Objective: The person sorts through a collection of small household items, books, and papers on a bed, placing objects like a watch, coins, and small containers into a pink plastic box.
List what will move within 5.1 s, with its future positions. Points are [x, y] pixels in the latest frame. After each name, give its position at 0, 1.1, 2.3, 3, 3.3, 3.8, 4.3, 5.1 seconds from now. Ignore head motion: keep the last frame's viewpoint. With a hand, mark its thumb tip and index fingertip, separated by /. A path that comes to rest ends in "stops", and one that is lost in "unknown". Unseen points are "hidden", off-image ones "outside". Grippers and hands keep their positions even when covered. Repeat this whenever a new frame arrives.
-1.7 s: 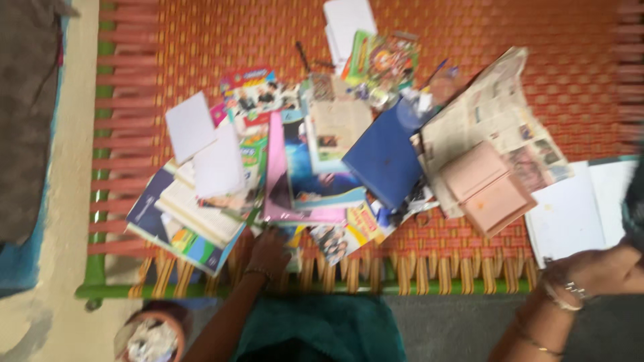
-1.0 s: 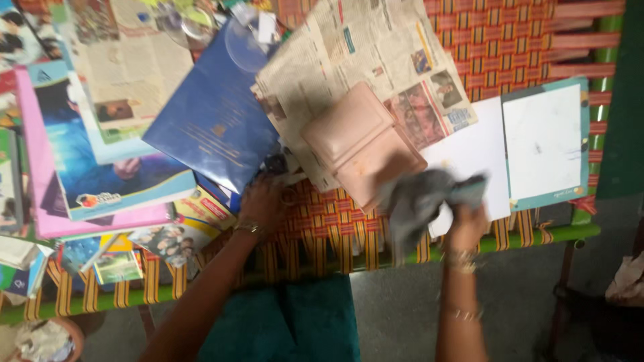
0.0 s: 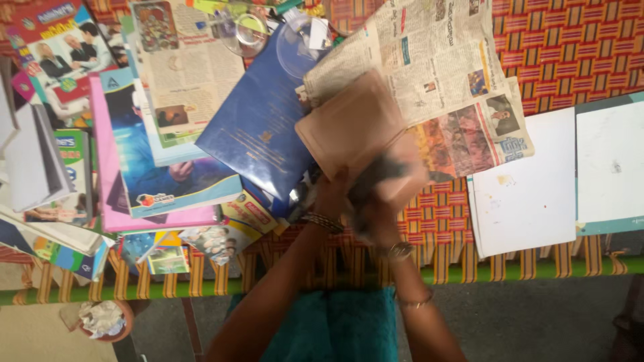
pink hinged plastic box: [360, 141] [235, 202] [264, 159] [250, 176] [254, 186] [241, 224] [234, 210] [185, 207]
grey cloth: [370, 189] [358, 229] [367, 246] [357, 250] [332, 237] [237, 258] [272, 241] [319, 261]
folded newspaper: [428, 85] [428, 85] [574, 145] [471, 225] stops
blue hardcover book: [260, 121] [260, 121] [260, 121] [260, 121] [260, 121] [260, 121] [260, 121] [291, 132]
left hand: [352, 177]/[355, 174] [214, 197]/[228, 200] [227, 178]/[235, 178] [215, 192]/[227, 195] [227, 198]/[242, 203] [225, 209]/[232, 210] [225, 203]/[240, 204] [147, 231]/[168, 222]
right hand: [374, 201]/[376, 191] [372, 239]/[375, 233] [572, 217]/[584, 213] [385, 250]/[415, 247] [344, 239]/[354, 230] [255, 263]/[252, 252] [260, 264]/[263, 247] [314, 194]/[319, 194]

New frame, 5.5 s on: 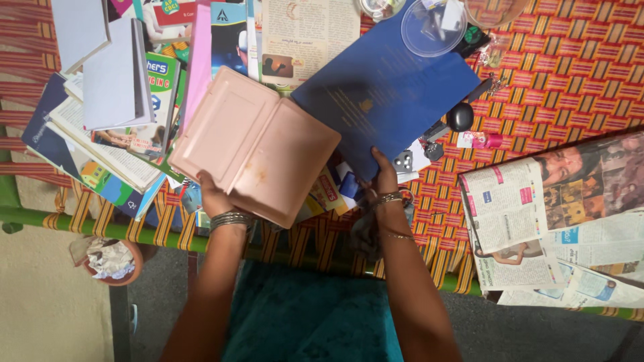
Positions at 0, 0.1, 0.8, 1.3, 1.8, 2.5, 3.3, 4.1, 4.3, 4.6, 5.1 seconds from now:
pink hinged plastic box: [255, 147] [250, 144] [308, 153] [369, 210] [499, 159] [506, 148] [506, 148] [484, 157] [483, 159] stops
blue hardcover book: [384, 90] [389, 89] [567, 232] [529, 207] [554, 198] stops
small round metal ring: [395, 192] [395, 192] [395, 192] [395, 192] [395, 192] [395, 192] [434, 183] [461, 128] stops
small blue box: [348, 186] [348, 186] [348, 186] [348, 186] [348, 186] [348, 186] hidden hidden [356, 204] [381, 208] [435, 205]
small silvery glass bottle: hidden hidden hidden hidden hidden [350, 201] hidden hidden hidden [398, 205] [437, 185]
left hand: [200, 172]/[214, 162] [193, 170]/[207, 157] [247, 158]/[256, 152] [315, 185]/[319, 182] [382, 174]/[372, 167] [341, 245]/[341, 241] [348, 216]/[348, 189] [350, 212]/[355, 205] [353, 223]/[350, 211] [400, 211]/[391, 199] [431, 191]/[432, 174]
right hand: [375, 148]/[366, 148] [378, 145]/[369, 145] [550, 303]/[549, 295] [450, 250]/[465, 232] [513, 199]/[527, 190] [418, 216]/[421, 210] [445, 186]/[448, 179] [456, 160]/[458, 155] [454, 160]/[460, 160] [450, 156]/[455, 153] [445, 171]/[444, 160]

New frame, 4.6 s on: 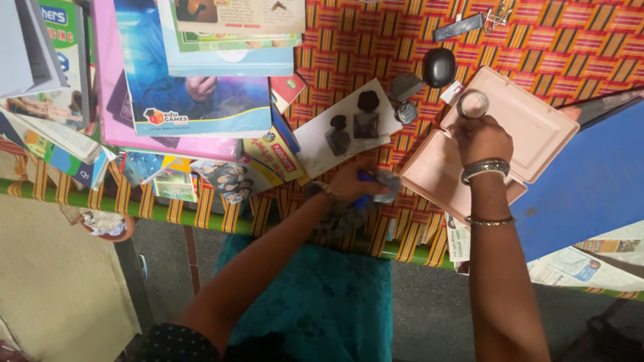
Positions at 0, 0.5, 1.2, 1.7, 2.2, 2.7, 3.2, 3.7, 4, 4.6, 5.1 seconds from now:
pink hinged plastic box: [491, 147] [488, 143] [493, 147] [484, 141] [470, 136] [463, 130] [464, 133] [463, 129] [464, 136] stops
small round metal ring: [472, 105] [472, 105] [461, 93] [427, 186] [425, 180] stops
small blue box: [362, 191] [426, 190] [410, 166] stops
small silvery glass bottle: [385, 184] [433, 164] [433, 154] stops
small perfume bottle with black cap: [338, 136] [338, 136] [338, 136] [338, 136] [338, 136] [338, 136] [330, 116] [333, 119] [354, 140] [447, 190] [447, 190]
left hand: [386, 191]/[380, 174] [425, 170]/[430, 149] [444, 113]/[449, 106] [416, 200]/[424, 192] [340, 173]/[343, 150] [325, 140]/[318, 97] [340, 148]/[343, 105] [343, 142]/[337, 110] [367, 158]/[360, 130] [348, 141]/[355, 119] [357, 111]/[369, 99]
right hand: [455, 127]/[462, 124] [446, 146]/[446, 133] [467, 139]/[475, 116] [464, 96]/[468, 85] [467, 80]/[481, 66] [484, 81]/[483, 67] [486, 82]/[483, 78] [474, 73]/[474, 64] [475, 90]/[478, 79] [396, 157]/[395, 143] [361, 149]/[362, 117]

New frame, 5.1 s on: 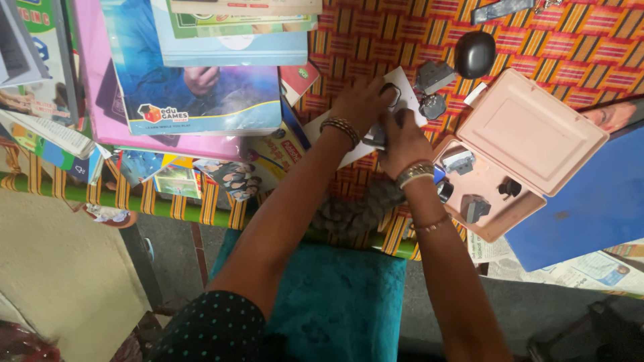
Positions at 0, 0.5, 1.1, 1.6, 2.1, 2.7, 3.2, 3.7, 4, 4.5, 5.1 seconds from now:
pink hinged plastic box: [510, 155] [510, 155] [510, 155] [532, 182] [517, 180] stops
square perfume bottle with black cap: [384, 121] [488, 200] stops
black oval earbud case: [474, 54] [474, 54] [474, 54] [474, 54] [490, 64] [460, 63] [436, 61] [413, 108] [409, 173] [408, 206] hidden
flat dark grey bar: [501, 9] [501, 9] [501, 9] [501, 9] [501, 9] [485, 44] [445, 23] [420, 72] [414, 143] [425, 174] [465, 233]
small shiny metal trinket: [561, 4] [561, 4] [561, 4] [561, 4] [561, 4] outside [534, 27] [523, 58] [518, 225] [464, 229] hidden
left hand: [378, 108]/[393, 94] [390, 154]/[397, 137] [361, 120]/[368, 115] [415, 114]/[425, 106] [465, 81]/[486, 53] [451, 79]/[471, 55] [455, 41]/[444, 32] [431, 86]/[419, 77] [424, 157]/[413, 148] [427, 193]/[419, 181] [447, 231]/[453, 217]
right hand: [382, 152]/[385, 118] [489, 217]/[513, 208] [403, 111]/[420, 90] [505, 131]/[511, 119] [475, 121]/[494, 104] [528, 28]/[549, 14] outside [502, 77]/[510, 66] [498, 221]/[503, 212] [449, 232]/[468, 209] [442, 233]/[464, 225]

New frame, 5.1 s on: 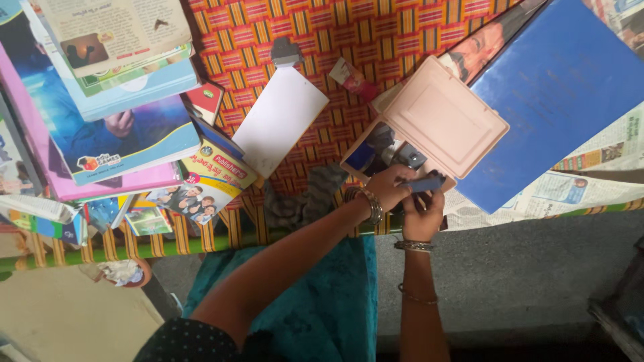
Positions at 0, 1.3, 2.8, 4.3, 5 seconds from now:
black oval earbud case: hidden [431, 174] hidden [417, 111] [417, 111]
clear round plastic lid: hidden hidden outside [308, 70] [308, 70]
left hand: [410, 189]/[413, 174] [350, 181]/[371, 166] [292, 66]/[285, 50] [300, 97]/[290, 91] [305, 99]/[295, 96]
right hand: [408, 193]/[426, 178] [417, 178]/[444, 161] [279, 30]/outside outside outside

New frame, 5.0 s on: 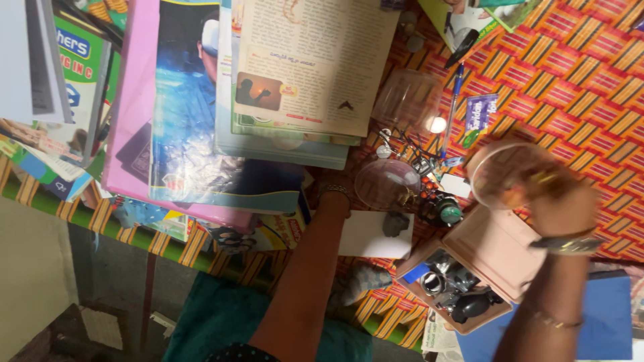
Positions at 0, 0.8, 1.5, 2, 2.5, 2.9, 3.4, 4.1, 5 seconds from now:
clear plastic tub: [411, 103] [411, 103] [411, 103] [413, 105] [565, 129] [547, 121] stops
small crumpled yellow item: [544, 181] [545, 154] [545, 128] [498, 162] [457, 192] [427, 213] [518, 175] stops
bunch of metal hairpins: [415, 153] [415, 153] [415, 153] [415, 153] [415, 153] [415, 153] [415, 153] [382, 138] [493, 183]
left hand: [356, 189]/[345, 175] [351, 191]/[342, 184] [358, 187]/[347, 176] [360, 180]/[350, 167] [354, 177]/[349, 167] [330, 147]/[350, 139] [318, 143]/[344, 132] [309, 139]/[337, 124] [324, 141]/[346, 126]
right hand: [528, 174]/[534, 165] [523, 27]/[530, 22] [514, 135]/[523, 117] [445, 110]/[449, 82] [565, 172]/[570, 156] [421, 217]/[424, 200] [427, 191]/[434, 176] [379, 146]/[386, 139] [488, 183]/[488, 181]

